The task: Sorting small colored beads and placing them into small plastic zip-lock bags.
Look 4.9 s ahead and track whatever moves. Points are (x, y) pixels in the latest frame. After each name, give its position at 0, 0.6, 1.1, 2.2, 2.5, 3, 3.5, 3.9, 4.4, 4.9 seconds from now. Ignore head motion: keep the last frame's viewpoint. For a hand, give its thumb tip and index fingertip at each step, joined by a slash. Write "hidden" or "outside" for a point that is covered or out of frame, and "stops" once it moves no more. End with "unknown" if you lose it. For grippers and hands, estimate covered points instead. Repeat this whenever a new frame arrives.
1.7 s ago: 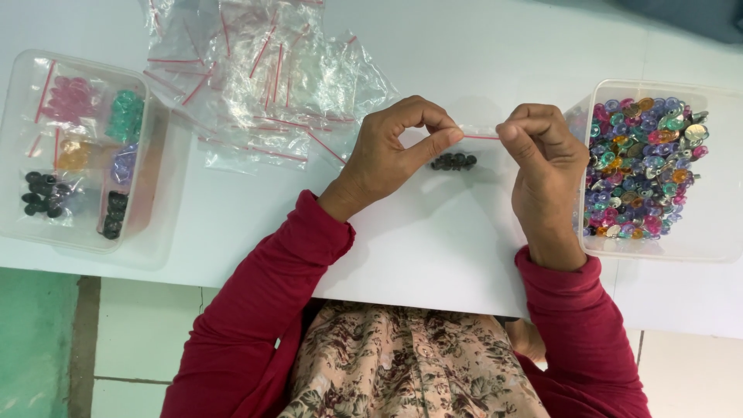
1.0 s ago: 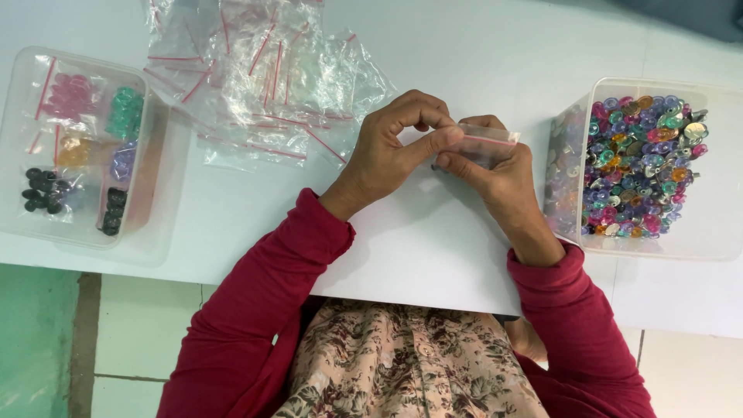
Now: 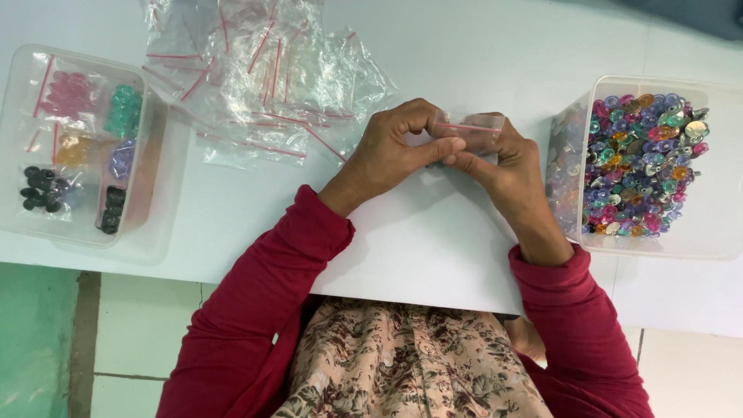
zip-lock bag of black beads: (460, 144) (447, 150) (443, 146) (254, 238) (57, 267) outside outside outside outside hidden
left hand: (459, 148)/(454, 143) (460, 151)/(452, 146) (457, 142)/(446, 138) (258, 182)/(256, 174) (77, 172)/(78, 168) (71, 175)/(72, 186) (127, 193)/(98, 179) (232, 188)/(199, 153) (549, 187)/(537, 180) (605, 129)/(619, 109)
right hand: (439, 156)/(444, 148) (421, 162)/(427, 160) (442, 161)/(449, 162) (313, 207)/(308, 184) (157, 205)/(150, 185) (77, 122)/(1, 87) (28, 116)/outside (259, 42)/(206, 18) (688, 118)/(665, 79) (671, 155)/(663, 109)

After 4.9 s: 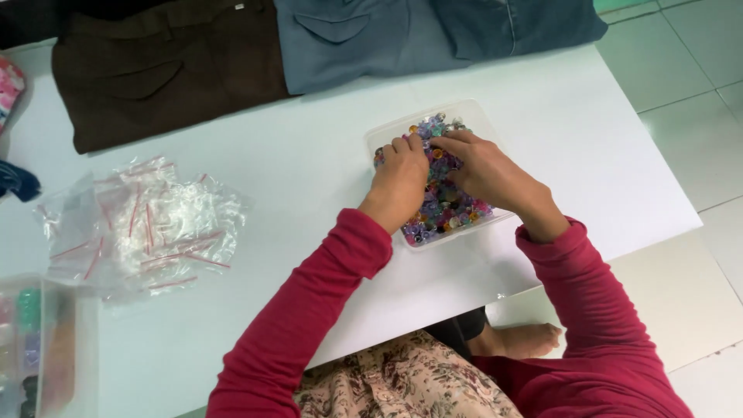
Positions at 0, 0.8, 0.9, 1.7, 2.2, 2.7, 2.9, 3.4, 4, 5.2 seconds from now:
left hand: (412, 168)/(410, 152) (423, 179)/(420, 164) (426, 182)/(426, 163) (431, 180)/(458, 154) (434, 172)/(457, 142) (436, 160)/(455, 143) (438, 159)/(459, 141) (412, 158)/(416, 140) (312, 235)/(313, 215) (415, 192)/(408, 196)
right hand: (453, 172)/(432, 143) (480, 173)/(462, 166) (475, 171)/(458, 165) (458, 185)/(447, 166) (451, 180)/(444, 163) (455, 171)/(448, 156) (452, 168)/(446, 153) (433, 172)/(424, 156) (325, 237)/(315, 230) (433, 202)/(428, 193)

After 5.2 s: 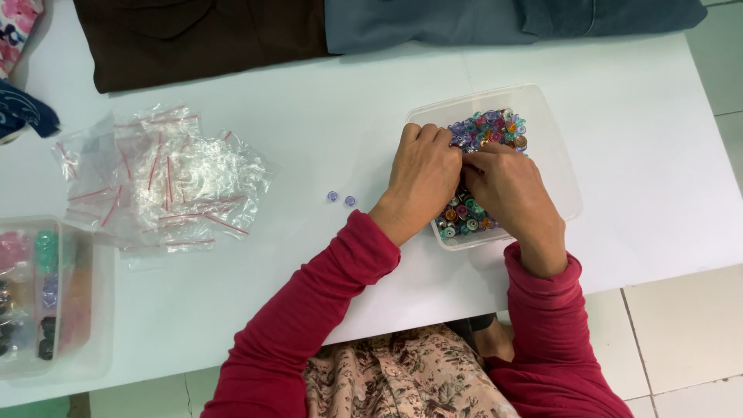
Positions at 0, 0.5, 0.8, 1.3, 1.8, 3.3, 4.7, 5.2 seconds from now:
purple bead: hidden hidden hidden hidden (354, 231) (351, 231) (355, 209) (355, 209)
purple bead: hidden hidden hidden hidden hidden (321, 207) (334, 190) (334, 190)
left hand: (452, 163)/(445, 167) (430, 158)/(429, 138) (326, 206)/(325, 190) (337, 205)/(336, 179) (430, 199)/(441, 211) (320, 214)/(324, 194) (489, 177)/(489, 179) (484, 176)/(491, 167)
right hand: (470, 174)/(464, 164) (464, 156)/(454, 145) (353, 212)/(341, 207) (349, 203)/(336, 195) (505, 209)/(494, 197) (357, 235)/(341, 223) (486, 217)/(485, 208) (496, 189)/(492, 180)

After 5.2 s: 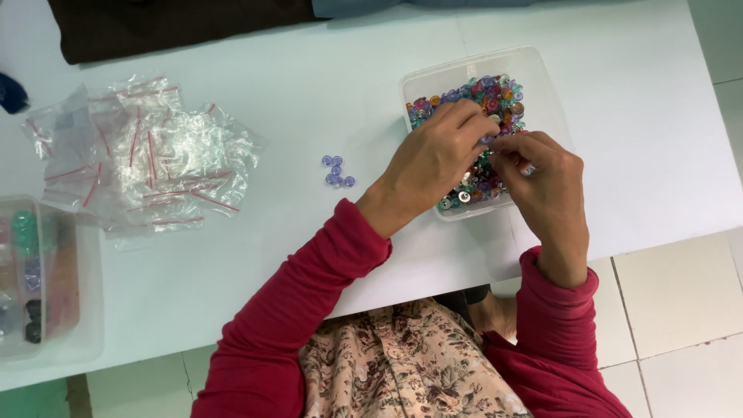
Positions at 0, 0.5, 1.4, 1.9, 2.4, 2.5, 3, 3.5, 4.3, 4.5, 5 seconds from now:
clear zip-lock bag with red strip: hidden hidden hidden hidden hidden hidden hidden hidden hidden (187, 146) (263, 161)
purple bead: (486, 140) (326, 186) (329, 190) (329, 190) hidden hidden hidden hidden hidden hidden hidden
purple bead: hidden hidden hidden hidden (422, 128) (390, 137) (319, 175) hidden hidden hidden hidden
purple bead: hidden hidden hidden hidden (435, 125) (430, 124) (339, 172) hidden hidden hidden hidden
left hand: (483, 142)/(491, 132) (335, 190)/(333, 173) (429, 144)/(423, 143) (422, 152)/(425, 146) (415, 127)/(402, 134) (394, 143)/(381, 138) (321, 182)/(320, 167) (268, 165)/(268, 156) (99, 160)/(111, 142) (75, 164)/(83, 143) (240, 152)/(260, 133)
right hand: (495, 156)/(491, 146) (353, 198)/(339, 193) (440, 151)/(434, 140) (448, 157)/(444, 151) (442, 133)/(438, 123) (437, 131)/(435, 123) (348, 178)/(343, 166) (305, 167)/(298, 164) (202, 164)/(202, 163) (195, 155)/(195, 154) (253, 177)/(249, 179)

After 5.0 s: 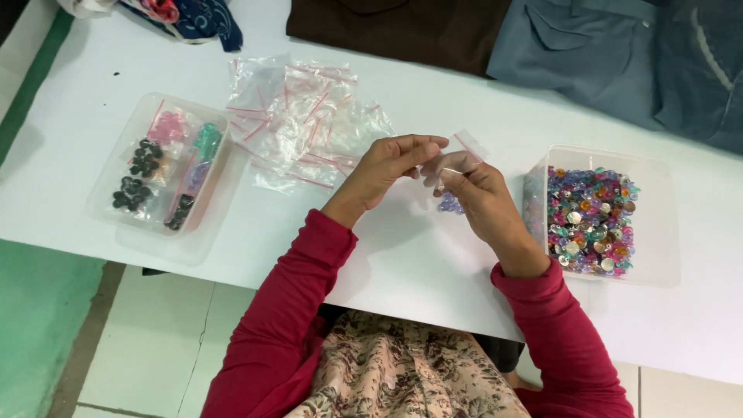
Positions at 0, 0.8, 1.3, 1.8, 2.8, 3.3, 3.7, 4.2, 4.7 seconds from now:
clear zip-lock bag with red strip: (455, 160) (451, 152) (461, 168) (449, 170) (441, 181) (438, 176) (429, 164) (435, 176) (434, 172)
left hand: (435, 147)/(444, 140) (445, 157)/(443, 151) (449, 171)/(446, 168) (442, 171)/(438, 169) (453, 209)/(465, 150) (452, 202)/(458, 157) (442, 187)/(444, 147) (442, 196)/(447, 156) (443, 195)/(446, 158)
right hand: (441, 169)/(433, 169) (488, 166)/(492, 156) (459, 176)/(474, 166) (453, 177)/(465, 167) (449, 193)/(450, 194) (460, 193)/(446, 187) (493, 167)/(489, 157) (455, 187)/(452, 180) (463, 169)/(466, 159)

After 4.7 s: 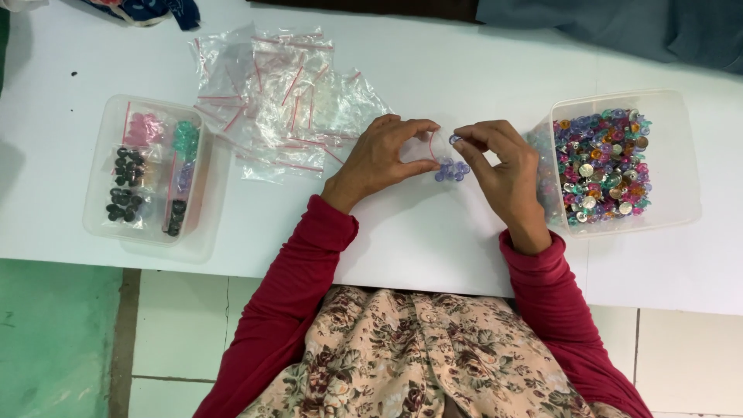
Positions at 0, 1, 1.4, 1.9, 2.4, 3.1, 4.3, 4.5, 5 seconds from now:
clear zip-lock bag with red strip: (426, 145) (425, 145) (418, 134) (419, 138) (432, 154) (422, 138) (450, 167) (447, 166) (440, 153)
left hand: (437, 169)/(437, 128) (435, 165)/(433, 125) (436, 157)/(430, 113) (435, 157)/(430, 113) (445, 175)/(445, 134) (437, 156)/(433, 111) (462, 190)/(467, 145) (459, 186)/(459, 147) (451, 171)/(451, 127)
right hand: (457, 142)/(459, 131) (465, 149)/(456, 135) (460, 155)/(455, 146) (443, 185)/(439, 176) (463, 159)/(459, 147) (473, 159)/(468, 150) (484, 175)/(479, 157) (520, 206)/(517, 199) (520, 240)/(517, 231)

